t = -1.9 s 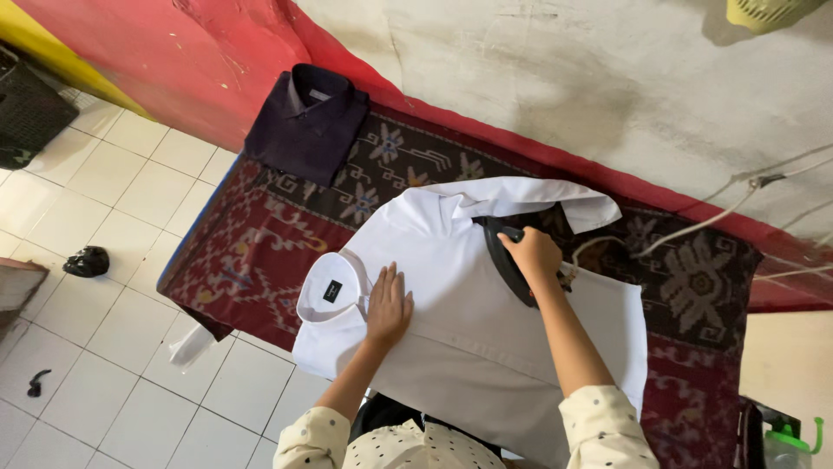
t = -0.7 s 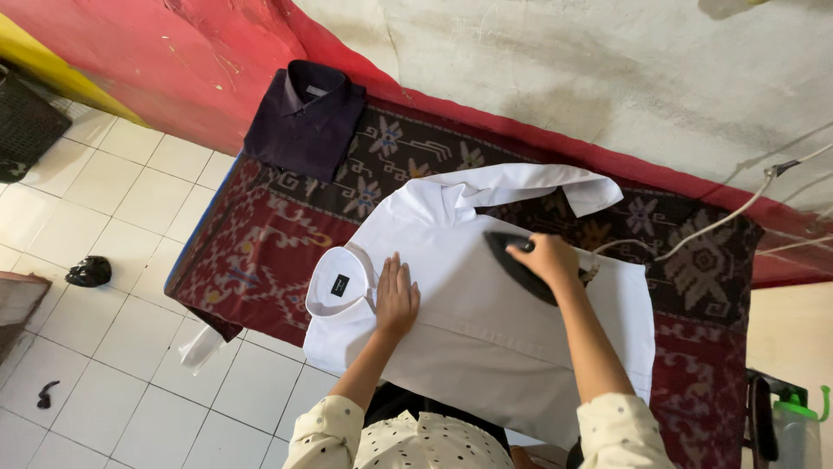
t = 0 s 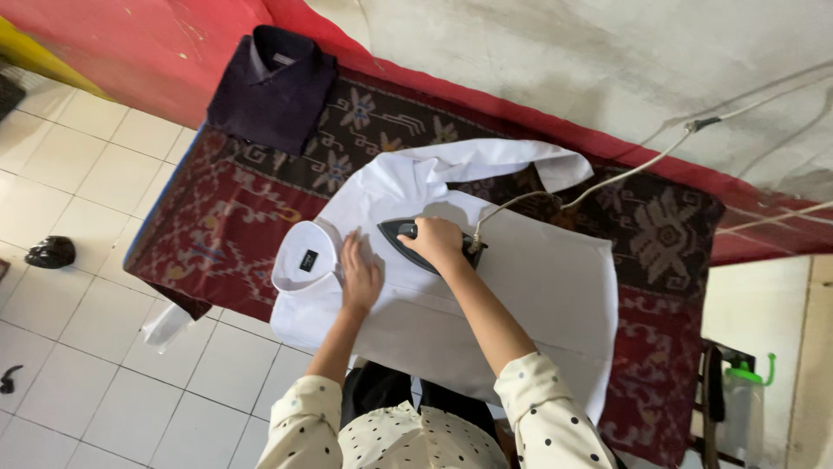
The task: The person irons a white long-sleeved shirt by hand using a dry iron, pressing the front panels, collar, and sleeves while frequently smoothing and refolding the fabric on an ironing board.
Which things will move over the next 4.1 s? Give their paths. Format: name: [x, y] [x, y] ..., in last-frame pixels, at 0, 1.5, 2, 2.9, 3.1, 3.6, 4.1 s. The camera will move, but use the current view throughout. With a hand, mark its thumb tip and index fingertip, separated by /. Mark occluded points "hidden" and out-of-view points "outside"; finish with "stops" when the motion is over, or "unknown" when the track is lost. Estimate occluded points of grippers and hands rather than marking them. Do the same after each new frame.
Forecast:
black dry iron: [427, 245] [602, 341] [586, 314] [639, 296] [678, 258] [674, 293] [678, 294]
left hand: [371, 264]/[357, 236] [451, 297]/[430, 271] [448, 298]/[437, 272] [444, 298]/[431, 272] [443, 299]/[429, 272] [446, 300]/[430, 271] [361, 294]/[349, 274]
right hand: [400, 240]/[418, 231] [583, 320]/[605, 331] [572, 288]/[592, 298] [641, 271]/[657, 283] [697, 254]/[687, 257] [673, 312]/[667, 300] [628, 334]/[642, 328]

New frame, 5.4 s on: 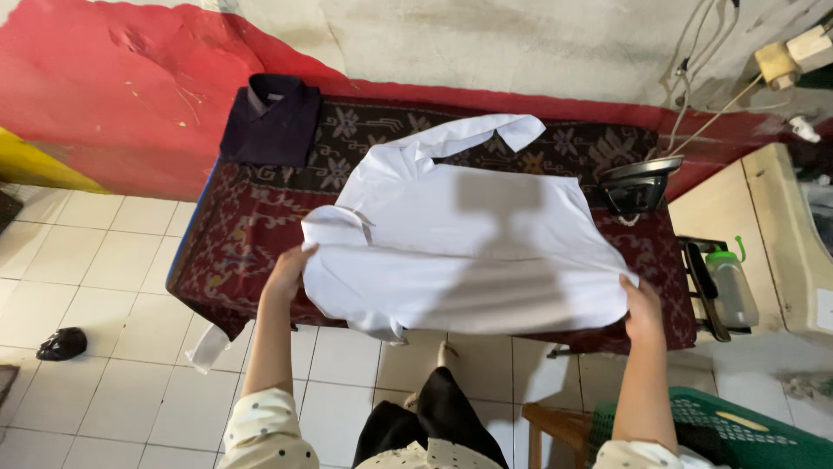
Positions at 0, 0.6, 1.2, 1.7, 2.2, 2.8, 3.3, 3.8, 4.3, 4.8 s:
white long-sleeved shirt: [462, 248] [452, 211] [447, 205] [452, 185] [463, 163] [457, 171] [458, 165] [463, 143] [470, 148] [480, 115]
left hand: [315, 244]/[320, 244] [341, 152]/[336, 157] [338, 200]/[341, 206] [379, 154]/[373, 158] [356, 83]/[364, 88] [365, 150]/[342, 137] [370, 191]/[355, 175] [347, 124]/[350, 119] [396, 166]/[377, 139] [381, 85]/[374, 88]
right hand: [622, 274]/[621, 271] [620, 203]/[616, 199] [587, 199]/[581, 206] [588, 159]/[577, 160] [599, 136]/[594, 130] [567, 184]/[566, 185] [575, 202]/[581, 206] [613, 169]/[610, 165] [602, 161]/[596, 157] [641, 125]/[639, 121]

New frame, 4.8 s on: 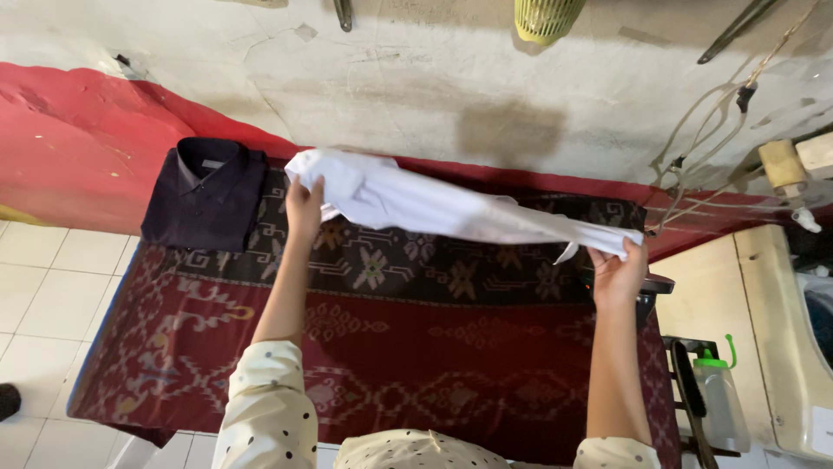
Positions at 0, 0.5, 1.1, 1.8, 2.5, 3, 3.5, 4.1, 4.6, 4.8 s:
white long-sleeved shirt: [442, 208] [432, 251] [438, 272] [427, 174] [432, 258] [429, 276] [422, 298] [415, 317] stops
left hand: [322, 180]/[315, 180] [332, 247]/[335, 234] [318, 257]/[326, 261] [279, 181]/[296, 170] [339, 320]/[329, 296] [353, 361]/[350, 346] [313, 440]/[305, 404] [291, 432]/[294, 417] [326, 444]/[301, 427] [309, 450]/[293, 433]
right hand: [628, 240]/[626, 231] [586, 277]/[585, 271] [574, 290]/[571, 284] [645, 210]/[646, 190] [572, 317]/[573, 310] [559, 354]/[559, 347] [561, 377]/[565, 373] [559, 402]/[564, 400] [552, 408]/[559, 407] [554, 410]/[561, 407]

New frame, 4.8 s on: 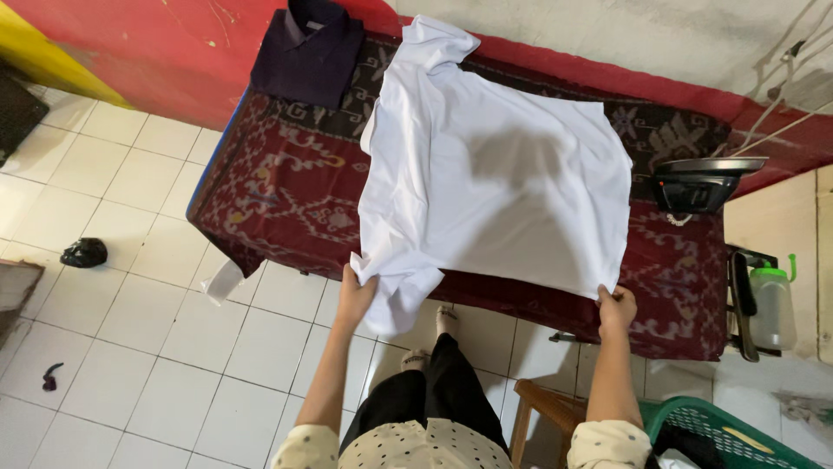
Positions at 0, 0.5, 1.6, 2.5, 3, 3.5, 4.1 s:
white long-sleeved shirt: [488, 182] [486, 182] [475, 187] [471, 193] [477, 189] [471, 185] [478, 186]
left hand: [379, 278]/[364, 266] [325, 296]/[291, 299] [341, 220]/[329, 220] [333, 174]/[325, 182] [359, 124]/[343, 109] [368, 124]/[346, 117] [390, 70]/[376, 67]
right hand: [600, 282]/[607, 283] [602, 276]/[611, 275] [604, 268]/[612, 278] [619, 236]/[622, 242] [607, 174]/[635, 165] [615, 170]/[633, 163] [603, 126]/[608, 123]

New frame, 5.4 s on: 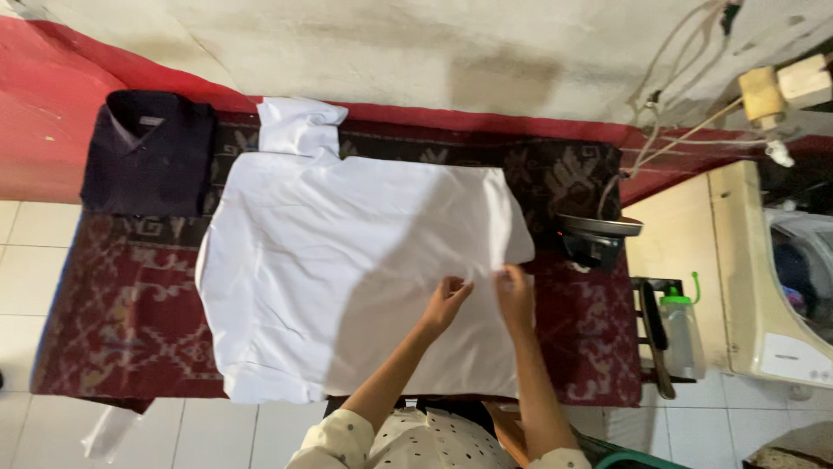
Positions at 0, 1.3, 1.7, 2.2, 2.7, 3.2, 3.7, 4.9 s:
white long-sleeved shirt: [364, 274] [384, 281] [384, 276] [382, 275] [389, 280] [376, 279] stops
left hand: [468, 285]/[461, 280] [539, 319]/[533, 295] [541, 319]/[543, 304] [491, 296]/[493, 274] [452, 292]/[407, 285] [424, 311]/[396, 302] [471, 323]/[440, 300] [310, 263]/[311, 256]
right hand: [497, 274]/[503, 266] [540, 252]/[540, 253] [534, 265]/[544, 263] [531, 269]/[541, 269] [540, 271]/[557, 261] [503, 357]/[504, 349] [492, 377]/[501, 373] [518, 267]/[522, 264]

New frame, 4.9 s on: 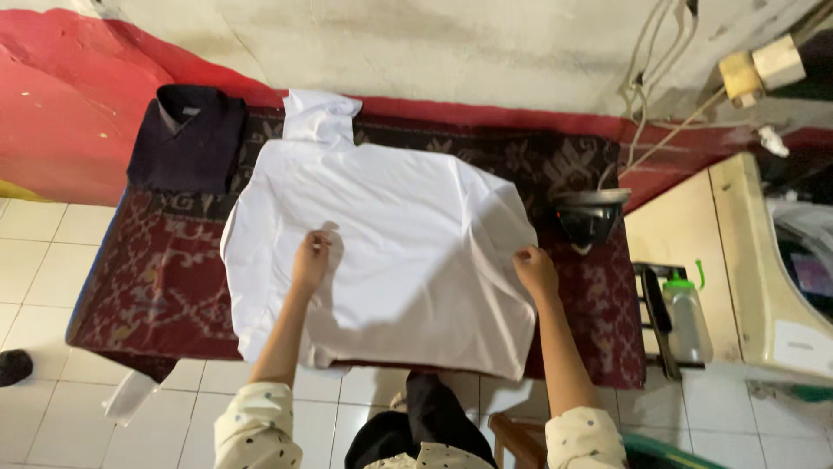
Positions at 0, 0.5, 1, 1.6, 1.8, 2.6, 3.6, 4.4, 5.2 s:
left hand: [324, 242]/[326, 236] [307, 195]/[307, 178] [319, 190]/[311, 173] [369, 266]/[363, 242] [338, 272]/[328, 247] [243, 292]/[234, 302] [285, 314]/[280, 287] [312, 267]/[303, 241] [268, 196]/[253, 180]
right hand: [515, 254]/[520, 253] [491, 184]/[503, 173] [506, 184]/[510, 171] [524, 267]/[544, 249] [455, 278]/[462, 264] [371, 317]/[376, 289] [423, 332]/[431, 304] [468, 279]/[475, 253] [502, 214]/[517, 194]

